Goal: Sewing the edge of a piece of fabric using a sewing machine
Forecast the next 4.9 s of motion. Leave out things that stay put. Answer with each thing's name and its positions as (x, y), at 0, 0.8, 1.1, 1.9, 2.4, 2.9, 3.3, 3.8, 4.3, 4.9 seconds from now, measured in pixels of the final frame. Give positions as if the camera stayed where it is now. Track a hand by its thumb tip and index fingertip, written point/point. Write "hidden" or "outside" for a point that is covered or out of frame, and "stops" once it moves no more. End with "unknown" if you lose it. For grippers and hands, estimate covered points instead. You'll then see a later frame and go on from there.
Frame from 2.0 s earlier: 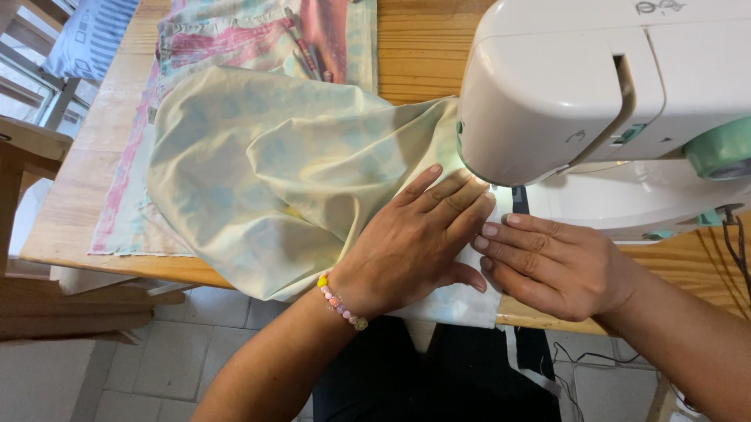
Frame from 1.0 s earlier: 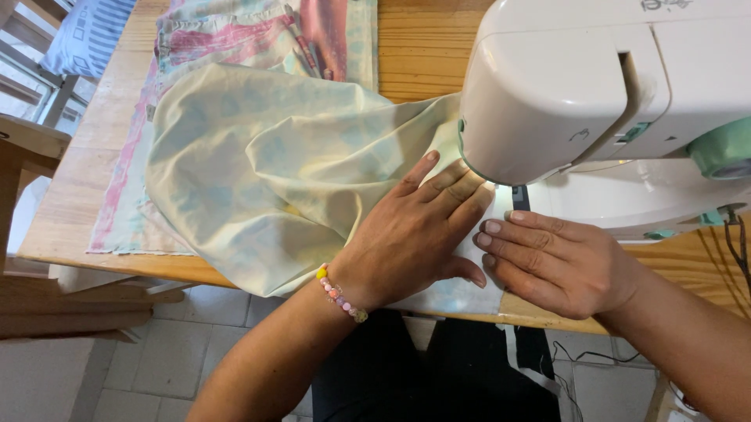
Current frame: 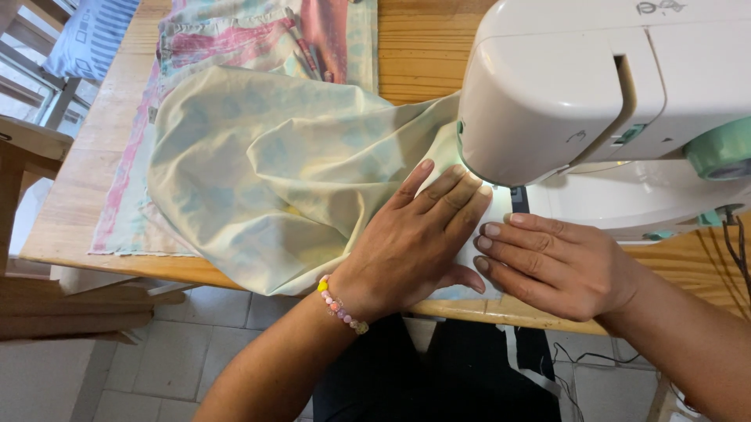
left hand: (492, 288)/(486, 194) (482, 283)/(481, 189) (497, 303)/(489, 203) (489, 289)/(488, 191) (488, 282)/(486, 190) (487, 277)/(484, 187) (492, 281)/(488, 186) (493, 285)/(490, 198) (490, 274)/(488, 195) (491, 282)/(487, 191)
right hand: (499, 283)/(488, 266) (500, 278)/(492, 262) (497, 272)/(495, 261) (500, 271)/(497, 261) (502, 274)/(497, 259) (502, 275)/(502, 265) (500, 274)/(503, 267) (503, 272)/(504, 268) (489, 280)/(494, 269) (502, 279)/(497, 264)

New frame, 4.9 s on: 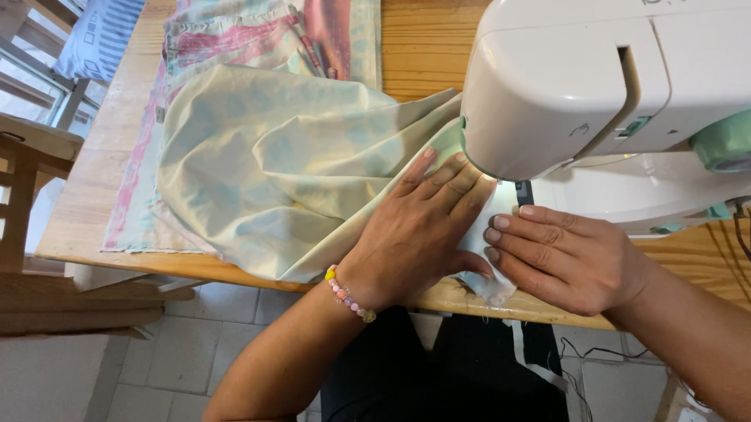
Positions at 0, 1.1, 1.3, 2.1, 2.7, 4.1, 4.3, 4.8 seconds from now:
left hand: (493, 275)/(488, 184) (502, 295)/(492, 197) (500, 291)/(491, 194) (493, 277)/(486, 186) (494, 268)/(482, 183) (493, 284)/(491, 192) (490, 284)/(491, 192) (491, 277)/(487, 188)

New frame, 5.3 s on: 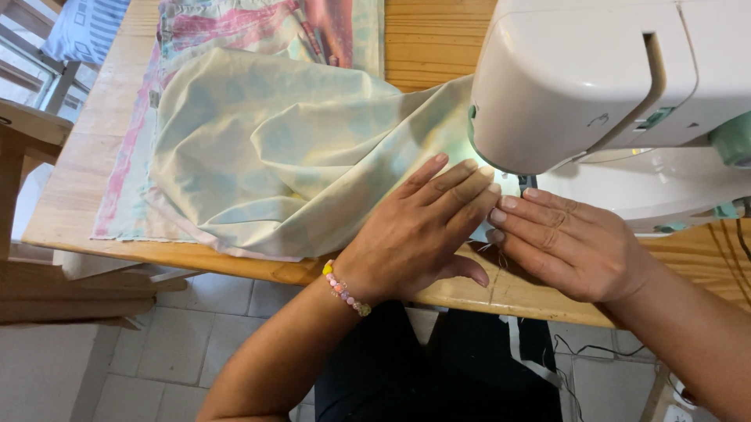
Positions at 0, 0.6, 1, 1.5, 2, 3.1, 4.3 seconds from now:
left hand: (496, 287)/(496, 190) (488, 272)/(492, 180) (486, 267)/(489, 179) (491, 257)/(487, 177) (490, 292)/(496, 207) (476, 269)/(501, 193) (473, 263)/(494, 177)
right hand: (509, 253)/(502, 240) (514, 257)/(505, 245) (513, 256)/(504, 245) (510, 251)/(506, 242) (511, 255)/(509, 242) (517, 234)/(523, 203) (517, 247)/(528, 227)

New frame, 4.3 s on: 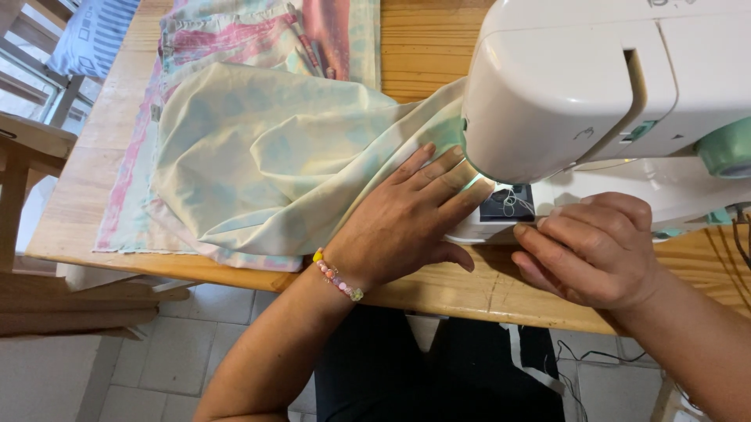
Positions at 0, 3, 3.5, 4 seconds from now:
left hand: (469, 272)/(488, 186) (479, 257)/(480, 177) (478, 254)/(479, 177) (463, 259)/(473, 161)

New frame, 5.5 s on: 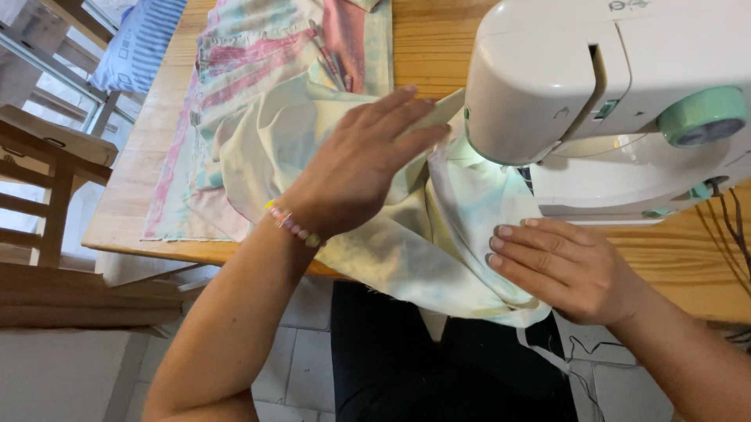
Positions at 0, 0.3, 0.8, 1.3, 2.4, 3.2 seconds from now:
pale pastel tie-dye fabric piece: (373, 205) (373, 208) (363, 186) (377, 194) stops
left hand: (377, 155)/(445, 130) (403, 186)/(407, 188) (434, 181)/(426, 176) (370, 155)/(374, 162) (502, 245)/(506, 185) (494, 248)/(491, 173)
right hand: (526, 279)/(493, 260) (518, 281)/(498, 268) (499, 296)/(476, 281) (497, 292)/(477, 279) (588, 146)/(581, 141) (504, 224)/(497, 217)

